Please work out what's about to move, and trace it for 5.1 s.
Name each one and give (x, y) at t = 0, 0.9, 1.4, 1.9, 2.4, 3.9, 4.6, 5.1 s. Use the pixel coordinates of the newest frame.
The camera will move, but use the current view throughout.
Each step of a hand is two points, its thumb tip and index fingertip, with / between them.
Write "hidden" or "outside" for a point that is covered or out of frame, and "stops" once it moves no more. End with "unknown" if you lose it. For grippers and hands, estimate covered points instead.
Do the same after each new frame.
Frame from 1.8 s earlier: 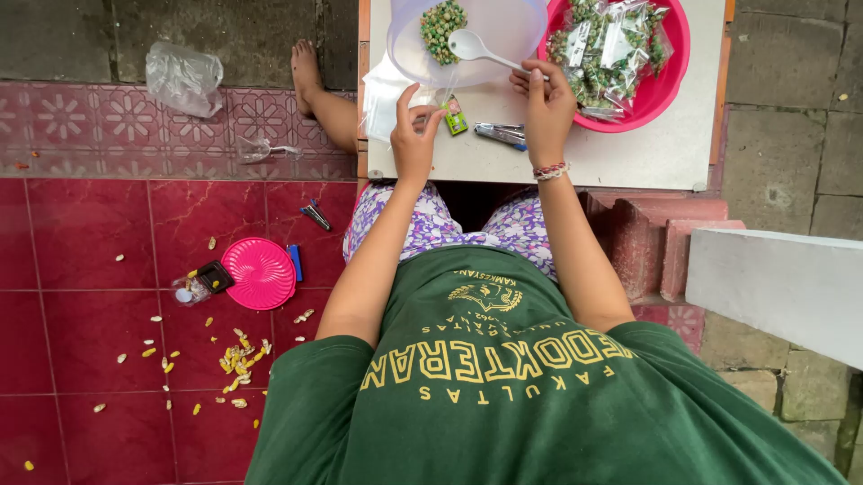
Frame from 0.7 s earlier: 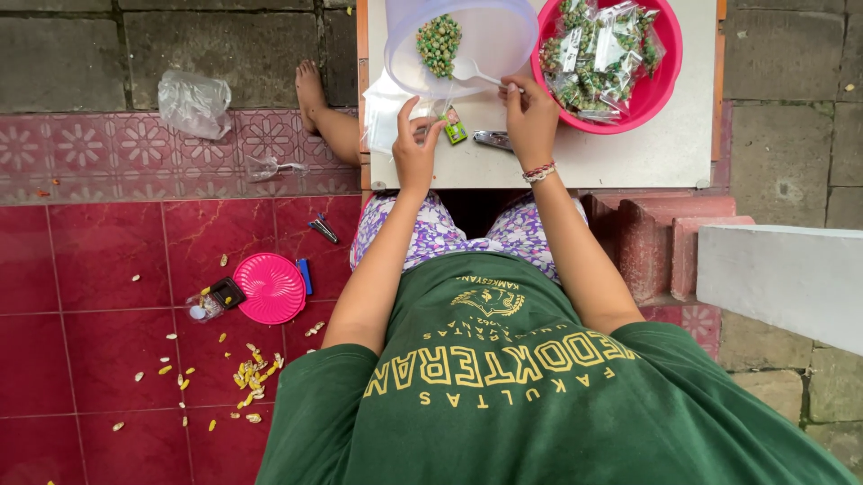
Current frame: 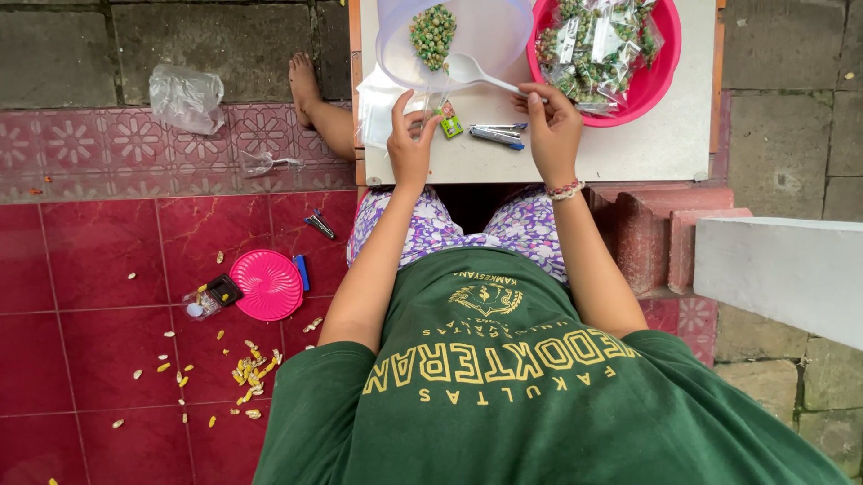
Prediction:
white plastic spoon: (484, 77) (467, 76) (485, 68) (487, 70) (479, 51) (488, 67) (466, 67) (485, 70)
right hand: (532, 93)/(522, 87) (502, 88)/(490, 84) (532, 86)/(522, 81) (534, 100)/(523, 90) (507, 65)/(499, 57) (528, 92)/(521, 80) (505, 81)/(495, 76) (536, 77)/(524, 72)

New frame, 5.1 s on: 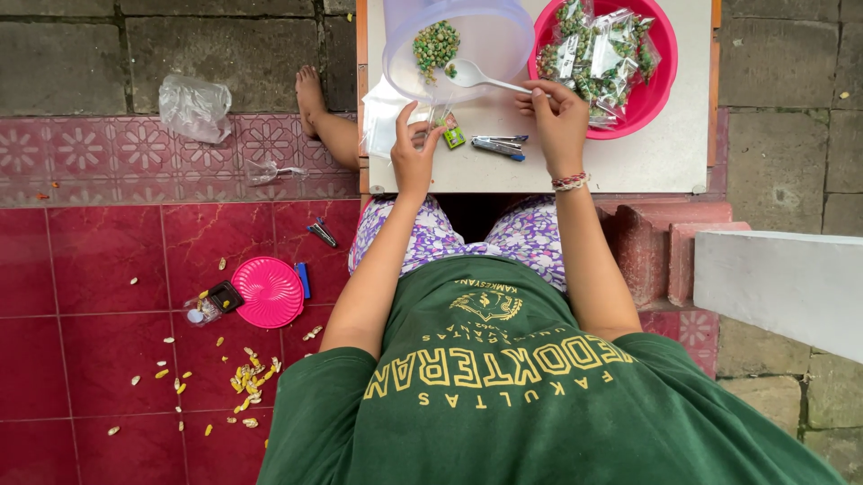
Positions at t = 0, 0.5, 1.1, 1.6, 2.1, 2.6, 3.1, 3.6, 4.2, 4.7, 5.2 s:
white plastic spoon: (487, 81) (479, 90) (476, 88) (462, 62) (450, 39) (443, 25) (453, 38) (464, 53) (478, 39) (464, 49) (453, 54)
right hand: (536, 88)/(525, 84) (532, 94)/(519, 89) (535, 97)/(517, 90) (487, 39)/(472, 11) (483, 62)/(465, 46) (467, 45)/(448, 26) (484, 34)/(466, 14) (493, 82)/(485, 65) (495, 64)/(490, 49) (491, 69)/(482, 57) (480, 77)/(470, 66)

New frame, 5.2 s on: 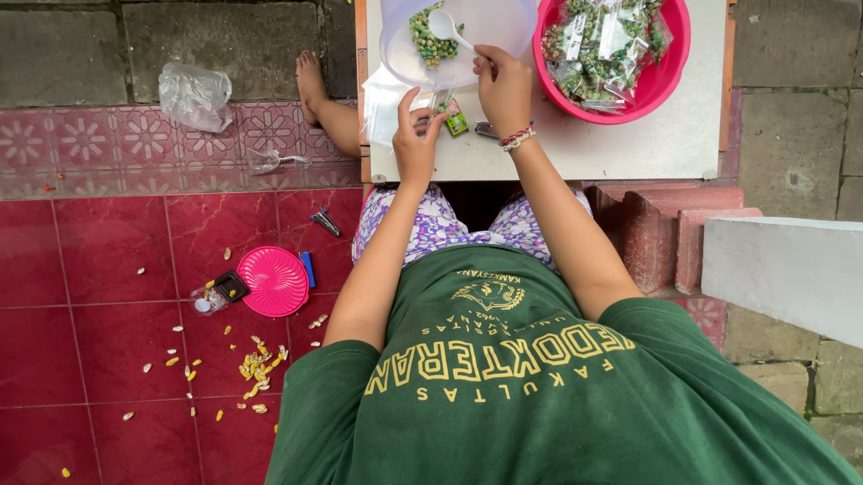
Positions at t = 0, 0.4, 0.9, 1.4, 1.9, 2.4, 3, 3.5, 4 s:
white plastic spoon: (456, 36) (458, 41) (462, 45) (448, 49) (447, 57) (469, 45) (489, 80) (479, 83) (487, 32)
right hand: (485, 60)/(474, 48) (484, 64)/(477, 52) (493, 69)/(483, 58) (474, 71)/(467, 63) (477, 77)/(468, 69) (504, 69)/(496, 58) (542, 91)/(529, 79) (531, 95)/(514, 92) (509, 58)/(500, 42)

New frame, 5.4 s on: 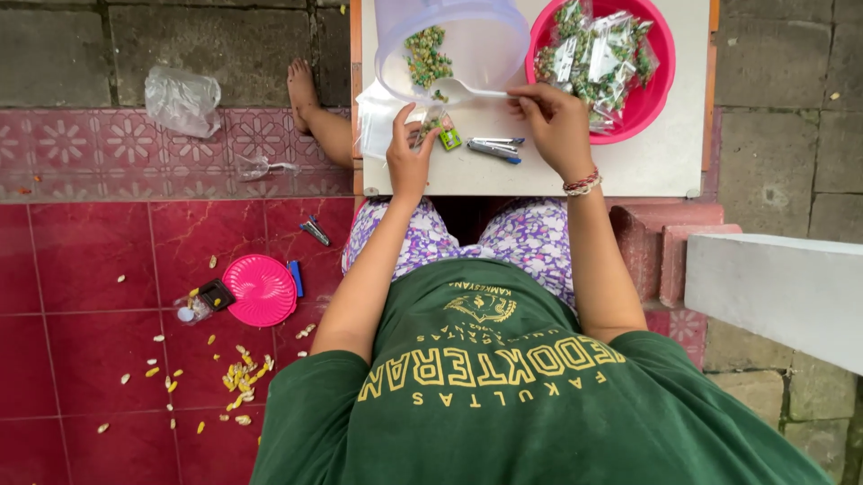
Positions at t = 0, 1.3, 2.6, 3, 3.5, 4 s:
white plastic spoon: (475, 93) (469, 75) (469, 92) (491, 76) (456, 67) (465, 65)
right hand: (524, 99)/(510, 92) (503, 89)/(494, 83) (512, 101)/(502, 98) (511, 87)/(508, 80) (479, 86)/(472, 80) (501, 81)/(493, 75)

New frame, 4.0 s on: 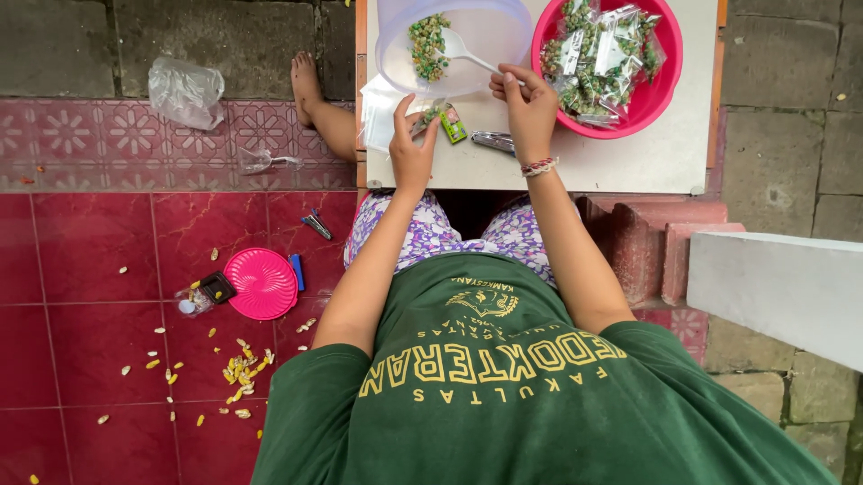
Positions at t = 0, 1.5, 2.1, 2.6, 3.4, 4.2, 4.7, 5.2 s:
white plastic spoon: (471, 57) (492, 72) (458, 84) (471, 80) (475, 79) (476, 66) (485, 68) (493, 69)
translucent plastic tub of green peas: (453, 35) (453, 35) (435, 33) (430, 35) (464, 38) (465, 40) (450, 40) (458, 47)
left hand: (437, 122)/(414, 97) (434, 122)/(428, 115) (438, 124)/(420, 107) (436, 121)/(405, 94) (439, 122)/(396, 89) (440, 123)/(408, 95) (436, 120)/(405, 91) (433, 115)/(432, 98)
right hand: (507, 74)/(499, 67) (528, 73)/(518, 68) (493, 87)/(482, 85) (499, 75)/(492, 77) (504, 79)/(495, 81) (510, 81)/(502, 77) (526, 80)/(516, 78) (537, 77)/(525, 75)

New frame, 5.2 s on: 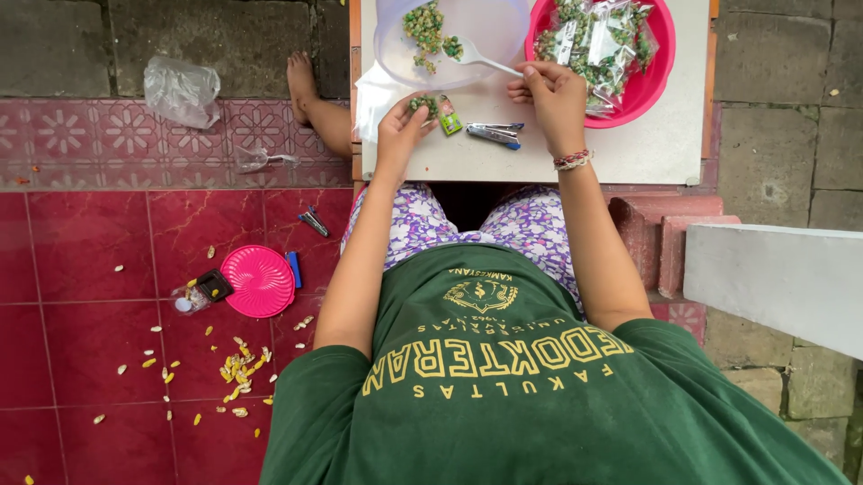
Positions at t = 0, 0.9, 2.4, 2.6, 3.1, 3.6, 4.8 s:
white plastic spoon: (484, 61) (479, 58) (478, 54) (476, 55) (483, 40) (445, 40) (445, 40)
small clear plastic bag: (422, 105) (417, 83) (427, 86) (427, 87) (429, 83) (447, 87) (461, 101)
left hand: (425, 108)/(425, 92) (415, 81)/(419, 66) (440, 91)/(441, 82) (440, 87)/(442, 78) (428, 78)/(433, 70) (446, 74)/(453, 72) (470, 97)/(465, 79)
right hand: (527, 68)/(515, 66) (519, 68)/(509, 67) (528, 67)/(516, 63) (528, 66)/(516, 63) (503, 61)/(500, 44) (467, 76)/(465, 71) (470, 92)/(472, 95)

